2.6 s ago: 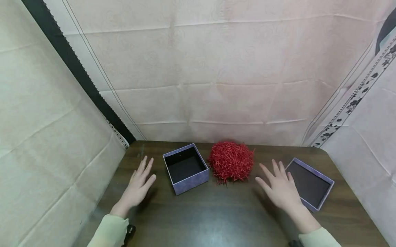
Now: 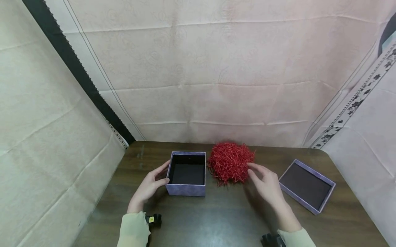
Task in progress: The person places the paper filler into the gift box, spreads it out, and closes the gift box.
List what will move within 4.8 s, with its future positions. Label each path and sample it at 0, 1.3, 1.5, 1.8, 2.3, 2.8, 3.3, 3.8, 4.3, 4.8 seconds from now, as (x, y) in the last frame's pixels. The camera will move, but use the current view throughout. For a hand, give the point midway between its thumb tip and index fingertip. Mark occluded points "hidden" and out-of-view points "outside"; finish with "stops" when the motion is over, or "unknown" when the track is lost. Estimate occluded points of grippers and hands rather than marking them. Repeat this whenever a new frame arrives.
red shredded paper filler: (231, 163) (229, 166) (229, 166) (230, 168) (235, 170) (242, 168) (241, 169) (240, 174) (239, 178) (239, 177)
right hand: (246, 166) (232, 155) (234, 160) (235, 161) (240, 158) (244, 151) (244, 150) (241, 156) (231, 176) (236, 171)

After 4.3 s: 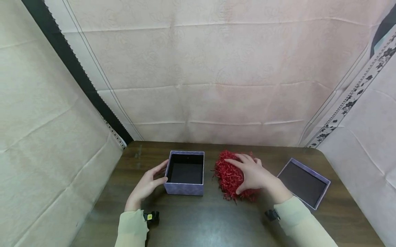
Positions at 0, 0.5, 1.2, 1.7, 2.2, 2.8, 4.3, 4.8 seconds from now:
red shredded paper clump: hidden hidden (232, 150) (211, 141) (188, 151) (181, 168) stops
right hand: (229, 175) (234, 170) (236, 149) (215, 138) (191, 140) (179, 159) (174, 172) (167, 184)

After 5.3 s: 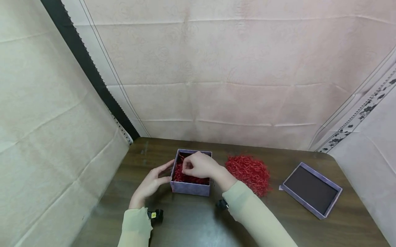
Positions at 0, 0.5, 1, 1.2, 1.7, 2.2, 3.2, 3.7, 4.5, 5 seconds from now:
right hand: (181, 174) (172, 183) (191, 170) (192, 166) (209, 168) (208, 178) (205, 175) (209, 182) (195, 173) (195, 167)

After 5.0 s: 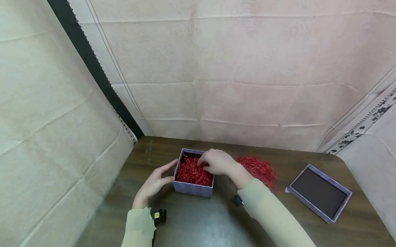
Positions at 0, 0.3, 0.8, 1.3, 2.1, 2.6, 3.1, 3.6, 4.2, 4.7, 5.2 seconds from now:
red shredded paper filler: (258, 172) (258, 172) (250, 177) (247, 178) (249, 181) (251, 180) (255, 173) (254, 167) (225, 164) (204, 171) (197, 172)
right hand: (199, 167) (215, 158) (242, 173) (245, 179) (247, 179) (248, 178) (253, 170) (252, 165) (223, 162) (204, 164) (195, 166)

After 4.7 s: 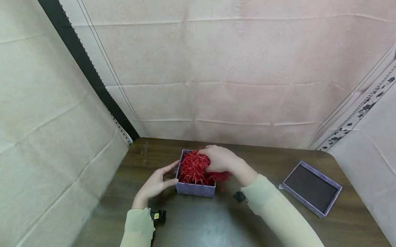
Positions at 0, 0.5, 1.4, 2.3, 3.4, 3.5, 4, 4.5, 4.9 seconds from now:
right hand: (199, 163) (190, 166) (190, 167) (194, 171) (184, 173) (185, 171) (189, 170) (188, 169) (191, 174)

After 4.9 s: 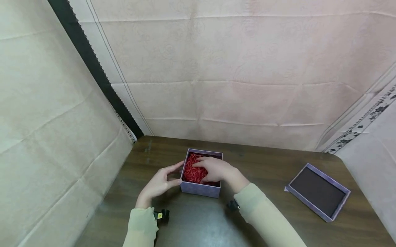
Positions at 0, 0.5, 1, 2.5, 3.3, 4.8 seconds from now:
purple gift box lid: (319, 192) (319, 192) (319, 192) (319, 190) (315, 186) (240, 174)
left hand: (182, 170) (182, 170) (183, 170) (183, 170) (181, 166) (216, 166)
right hand: (195, 174) (203, 174) (204, 170) (312, 207) (316, 201) (255, 185)

